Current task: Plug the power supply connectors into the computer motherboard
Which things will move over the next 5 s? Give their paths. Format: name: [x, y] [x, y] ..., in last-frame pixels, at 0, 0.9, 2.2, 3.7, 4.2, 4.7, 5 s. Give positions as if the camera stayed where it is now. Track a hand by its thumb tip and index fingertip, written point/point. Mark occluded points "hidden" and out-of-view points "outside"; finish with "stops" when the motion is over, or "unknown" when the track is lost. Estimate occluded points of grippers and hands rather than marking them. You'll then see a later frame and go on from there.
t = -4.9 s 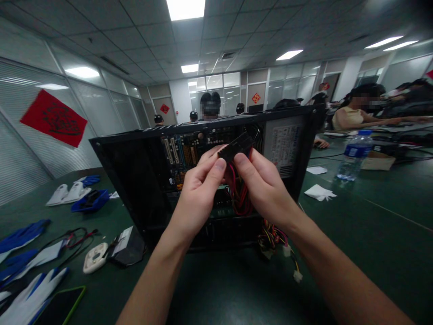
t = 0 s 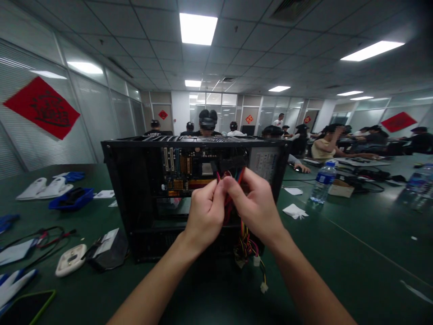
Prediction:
black 24-pin power connector with multicolored wires: [229, 165] [208, 200] [206, 200] [206, 203] [206, 203] [206, 201] [207, 197]
left hand: [225, 183]/[225, 204] [204, 202]/[199, 209] [203, 200]/[201, 207] [201, 200]/[201, 206] [203, 200]/[202, 207] [202, 201]/[202, 208] [201, 199]/[197, 204]
right hand: [226, 179]/[226, 187] [212, 194]/[215, 205] [212, 197]/[210, 203] [207, 199]/[203, 201] unknown

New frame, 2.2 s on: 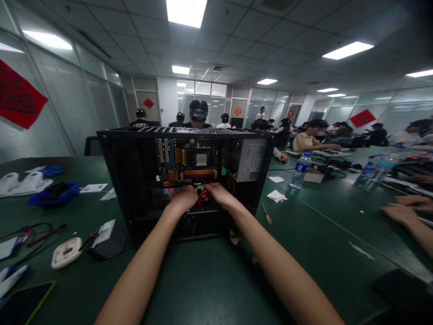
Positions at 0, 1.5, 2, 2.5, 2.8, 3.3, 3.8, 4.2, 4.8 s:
left hand: [197, 190]/[195, 196] [196, 190]/[196, 195] [198, 190]/[197, 196] [197, 191]/[196, 197] [196, 189]/[192, 194] [198, 195]/[196, 199] [196, 199]/[194, 202] [202, 200]/[197, 205] [206, 184]/[201, 201]

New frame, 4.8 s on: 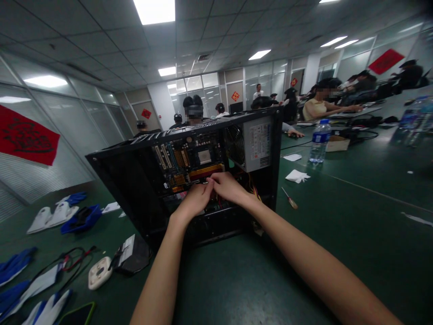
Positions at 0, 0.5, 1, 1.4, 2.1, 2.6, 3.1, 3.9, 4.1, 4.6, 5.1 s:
black 24-pin power connector with multicolored wires: [210, 182] [218, 180] [201, 220] [200, 198] [214, 191] [212, 191] [215, 191] [216, 188] [216, 187] [214, 186] [217, 188]
left hand: [214, 182]/[213, 200] [222, 241]/[220, 232] [205, 234]/[213, 242] [206, 214]/[218, 197] [215, 208]/[223, 168] [212, 206]/[223, 172] [217, 207]/[225, 172] [220, 208]/[223, 162] [217, 202]/[224, 161] [211, 200]/[224, 161] [216, 199]/[229, 166]
right hand: [210, 180]/[212, 189] [210, 163]/[212, 177] [198, 228]/[205, 223] [210, 208]/[219, 207] [216, 177]/[223, 191] [211, 181]/[221, 187] [212, 181]/[224, 188] [211, 172]/[207, 176] [212, 171]/[208, 174] [214, 171]/[211, 173] [212, 178]/[211, 173]

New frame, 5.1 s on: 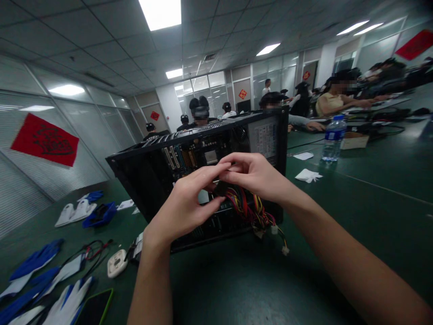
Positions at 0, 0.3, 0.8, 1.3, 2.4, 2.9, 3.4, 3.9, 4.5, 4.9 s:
black 24-pin power connector with multicolored wires: [222, 187] [220, 189] [216, 193] [220, 194] [212, 187] [213, 188] [210, 187] [211, 189] stops
left hand: [221, 197]/[233, 166] [223, 204]/[226, 168] [223, 208]/[222, 174] [229, 210]/[225, 184] [215, 203]/[215, 175] [221, 203]/[219, 171] [223, 211]/[216, 172] [223, 213]/[219, 173] [225, 214]/[223, 172] [228, 221]/[225, 174]
right hand: [217, 177]/[216, 173] [213, 178]/[211, 173] [210, 175]/[200, 178] [212, 175]/[201, 174] [208, 203]/[207, 198] [208, 203]/[213, 201] [211, 191]/[212, 200] [211, 206]/[216, 204] [212, 207]/[215, 206] [217, 210]/[216, 209]

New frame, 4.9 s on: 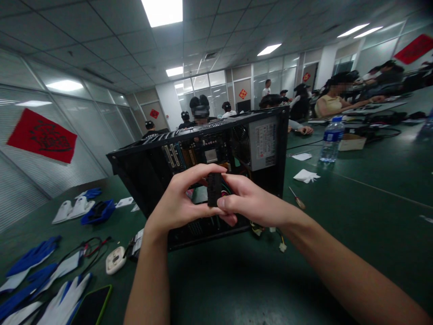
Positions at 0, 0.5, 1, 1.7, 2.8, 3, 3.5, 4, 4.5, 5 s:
black 24-pin power connector with multicolored wires: [214, 189] [214, 184] [212, 186] [213, 185] [218, 177] [223, 167] [224, 159] [230, 155] [222, 162] [216, 187]
left hand: [228, 218]/[226, 172] [222, 216]/[228, 169] [220, 215]/[224, 172] [223, 213]/[225, 171] [226, 204]/[223, 159] [226, 189]/[213, 161] [221, 170]/[219, 181] [230, 178]/[226, 168] [216, 176]/[217, 185] [213, 193]/[212, 197]
right hand: [217, 207]/[216, 207] [216, 188]/[209, 192] [211, 200]/[208, 199] [212, 200]/[213, 199] [214, 191]/[211, 183] [219, 177]/[215, 176] [219, 166]/[220, 169] [227, 160]/[225, 163] [221, 163]/[226, 173] [220, 182]/[223, 189]

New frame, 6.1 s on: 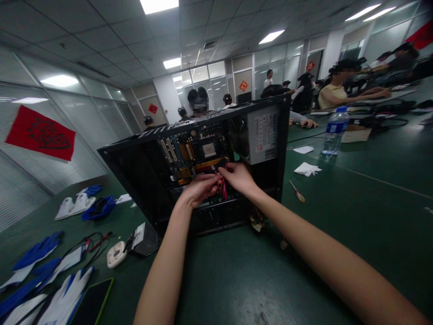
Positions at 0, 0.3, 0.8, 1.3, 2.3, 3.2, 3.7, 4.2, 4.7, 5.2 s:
left hand: [222, 179]/[221, 179] [213, 182]/[215, 186] [210, 185]/[212, 193] [210, 184]/[212, 191] [211, 182]/[212, 186] stops
right hand: [219, 168]/[220, 175] [217, 172]/[223, 181] [215, 177]/[222, 188] [215, 177]/[221, 187] [215, 174]/[221, 186] [218, 181]/[218, 184] [217, 180]/[215, 182] unknown

